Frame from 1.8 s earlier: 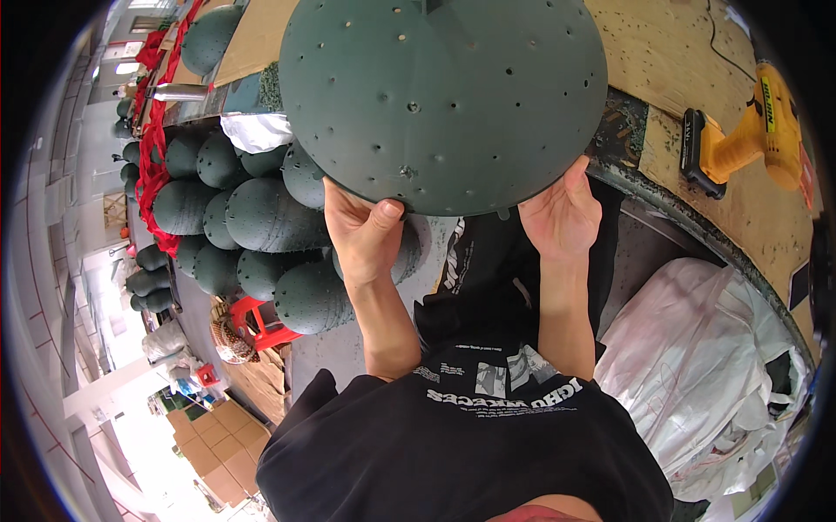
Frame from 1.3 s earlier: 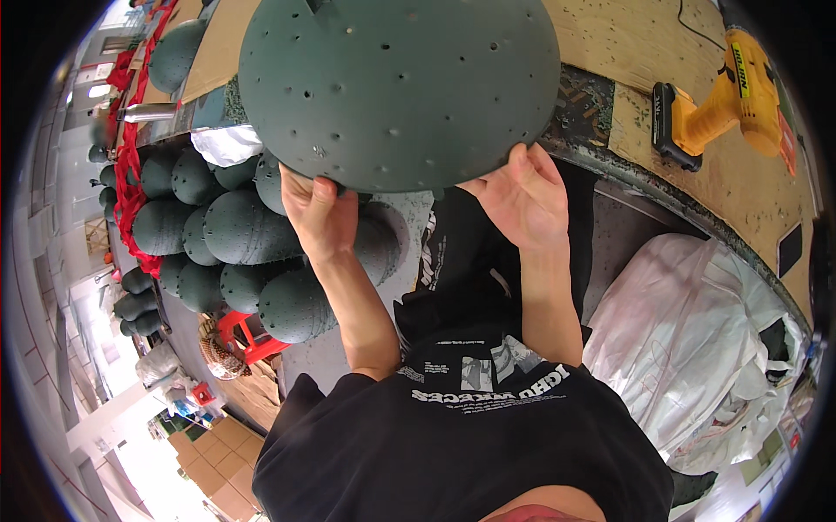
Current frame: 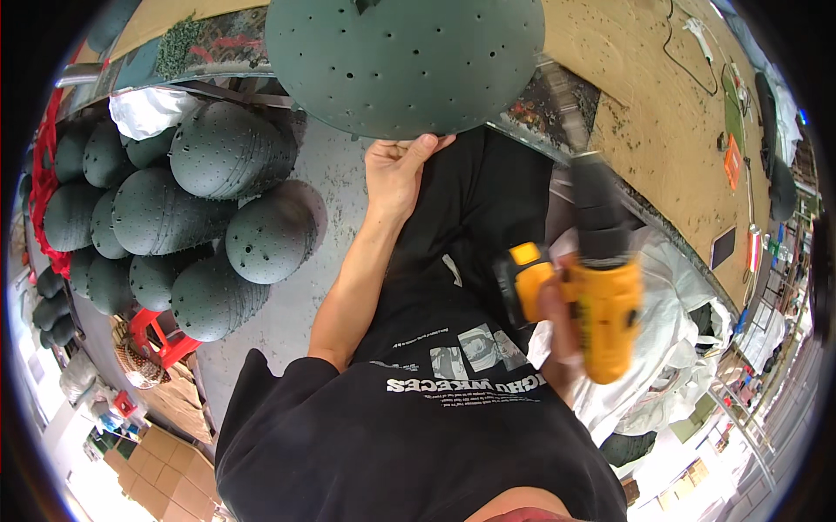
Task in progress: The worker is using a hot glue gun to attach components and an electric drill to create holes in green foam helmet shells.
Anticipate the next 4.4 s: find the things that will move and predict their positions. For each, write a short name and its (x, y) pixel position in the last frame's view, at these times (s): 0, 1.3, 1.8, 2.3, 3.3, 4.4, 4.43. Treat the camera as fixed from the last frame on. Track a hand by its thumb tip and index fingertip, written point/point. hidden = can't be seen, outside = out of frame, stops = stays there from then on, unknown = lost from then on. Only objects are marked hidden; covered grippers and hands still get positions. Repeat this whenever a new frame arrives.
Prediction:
green perforated helmet shell: (405, 50) (410, 52) (394, 47) (410, 29) (338, 28) (344, 36) (344, 34)
yellow cordless drill: (596, 287) (504, 292) (498, 295) (598, 313) (543, 279) (464, 213) (462, 208)
left hand: (427, 136)/(429, 128) (445, 134)/(444, 128) (422, 125)/(422, 119) (415, 107)/(413, 67) (250, 105)/(267, 86) (391, 119)/(394, 107) (389, 116)/(392, 106)
right hand: (598, 286)/(579, 261) (484, 310)/(517, 289) (466, 299)/(499, 275) (555, 321)/(568, 299) (506, 293)/(515, 272) (455, 254)/(473, 222) (452, 251)/(471, 219)

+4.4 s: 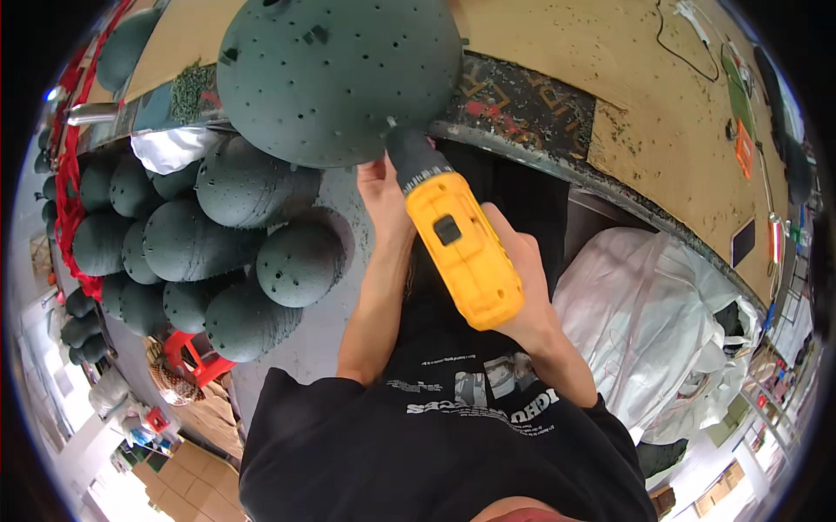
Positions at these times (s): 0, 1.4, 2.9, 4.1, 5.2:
green perforated helmet shell: (340, 68) (338, 66) (339, 70) (354, 45) (366, 53)
yellow cordless drill: (456, 232) (533, 279) (464, 229) (584, 317) (731, 259)
left hand: (392, 143)/(394, 132) (270, 155)/(293, 143) (395, 140)/(394, 133) (256, 146)/(272, 98) (284, 134)/(300, 126)
right hand: (453, 272)/(471, 240) (494, 299)/(500, 273) (440, 269)/(467, 245) (546, 331)/(555, 305) (703, 230)/(713, 207)

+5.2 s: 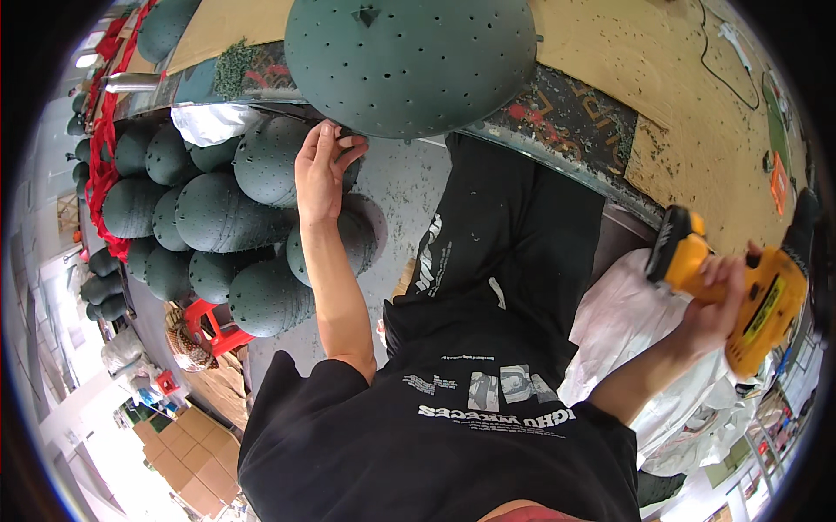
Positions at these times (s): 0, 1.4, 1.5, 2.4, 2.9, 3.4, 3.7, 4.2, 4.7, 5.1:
green perforated helmet shell: (410, 52) (551, 77) (551, 77) (551, 77) (597, 78) (596, 51) (551, 5) (551, 5) outside outside
yellow cordless drill: (755, 294) (768, 238) (769, 240) (768, 237) (770, 240) (780, 260) (784, 260) (783, 257) (788, 265) (790, 268)
left hand: (325, 125)/(341, 119) (545, 193)/(561, 178) (513, 169)/(524, 163) (588, 202)/(595, 190) (493, 99)/(476, 80) (449, 41)/(453, 47) outside outside outside unknown
right hand: (731, 260)/(742, 238) (751, 202)/(757, 195) (752, 205)/(757, 197) (753, 207)/(758, 200) (750, 205)/(757, 197) stops

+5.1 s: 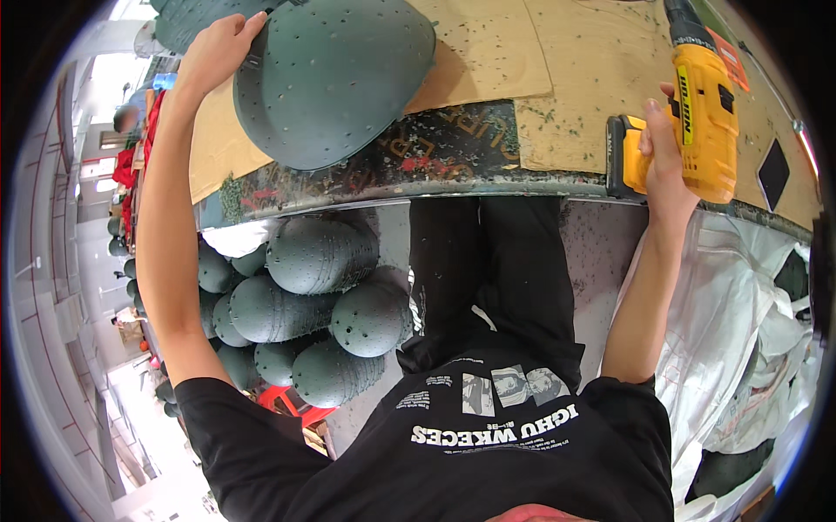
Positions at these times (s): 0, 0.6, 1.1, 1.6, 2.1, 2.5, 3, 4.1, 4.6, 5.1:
green perforated helmet shell: (333, 76) (296, 89) (288, 99) (289, 104) (285, 139) (295, 138) (317, 151) (331, 156) (331, 156) (328, 143)
left hand: (263, 15)/(241, 38) (225, 34)/(210, 48) (214, 61)/(208, 62) (215, 72)/(217, 60) (197, 94)/(208, 76) (205, 96)/(221, 78) (205, 96)/(224, 72) (244, 70)/(260, 59) (243, 65)/(259, 58) (242, 67)/(249, 74)
right hand: (649, 102)/(661, 87) (648, 103)/(662, 87) (652, 103)/(667, 85) (653, 103)/(669, 85) (649, 125)/(664, 107) (662, 146)/(686, 121) (514, 262)/(492, 228) (392, 174)/(372, 162) (388, 165)/(362, 165) (394, 109)/(358, 121)

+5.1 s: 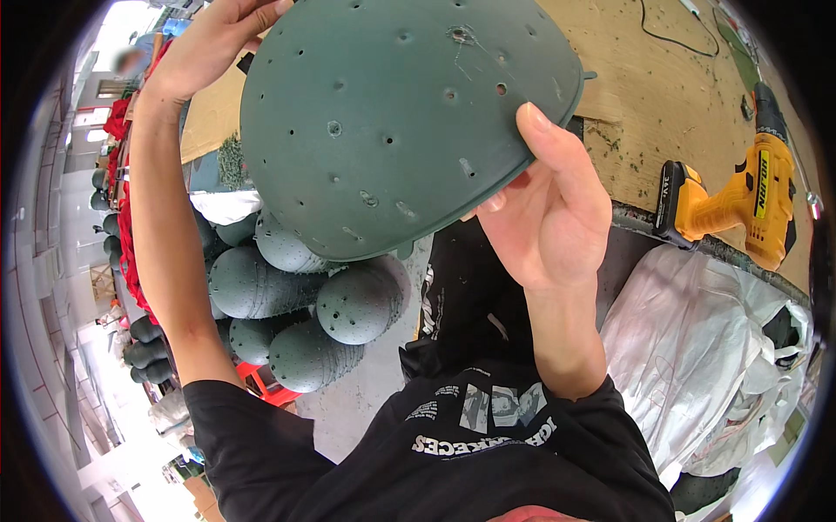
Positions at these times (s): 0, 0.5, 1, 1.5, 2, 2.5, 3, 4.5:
green perforated helmet shell: (408, 117) (297, 137) (276, 280) (276, 299) (275, 305) (278, 293) (267, 252) (262, 130)
left hand: (294, 1)/(295, 12) (171, 176)/(179, 152) (187, 309)/(185, 290) (198, 336)/(194, 320) (203, 353)/(198, 338) (202, 352)/(196, 339) (174, 374)/(167, 362) (151, 221)/(181, 222)
right hand: (544, 111)/(499, 110) (237, 340)/(247, 323) (290, 431)/(309, 443) (287, 433)/(289, 439) (316, 482)/(287, 437) (319, 478)/(290, 435) (353, 473)/(305, 439) unknown

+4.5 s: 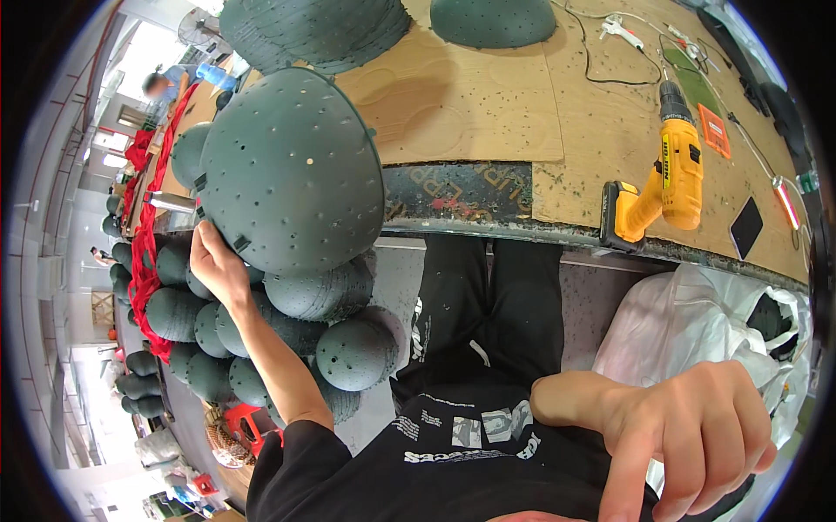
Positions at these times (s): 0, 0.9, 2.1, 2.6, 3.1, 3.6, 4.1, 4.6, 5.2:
green perforated helmet shell: (291, 172) (270, 264) (297, 320) (300, 339) (326, 373) (348, 359) (353, 361) (355, 352) (329, 319)
left hand: (200, 221)/(220, 231) (202, 287)/(212, 300) (238, 326)/(245, 343) (243, 348)/(252, 363) (297, 376)/(300, 389) (330, 364)/(331, 376) (335, 360)/(334, 372) (346, 354)/(352, 360) (363, 241)/(379, 223)

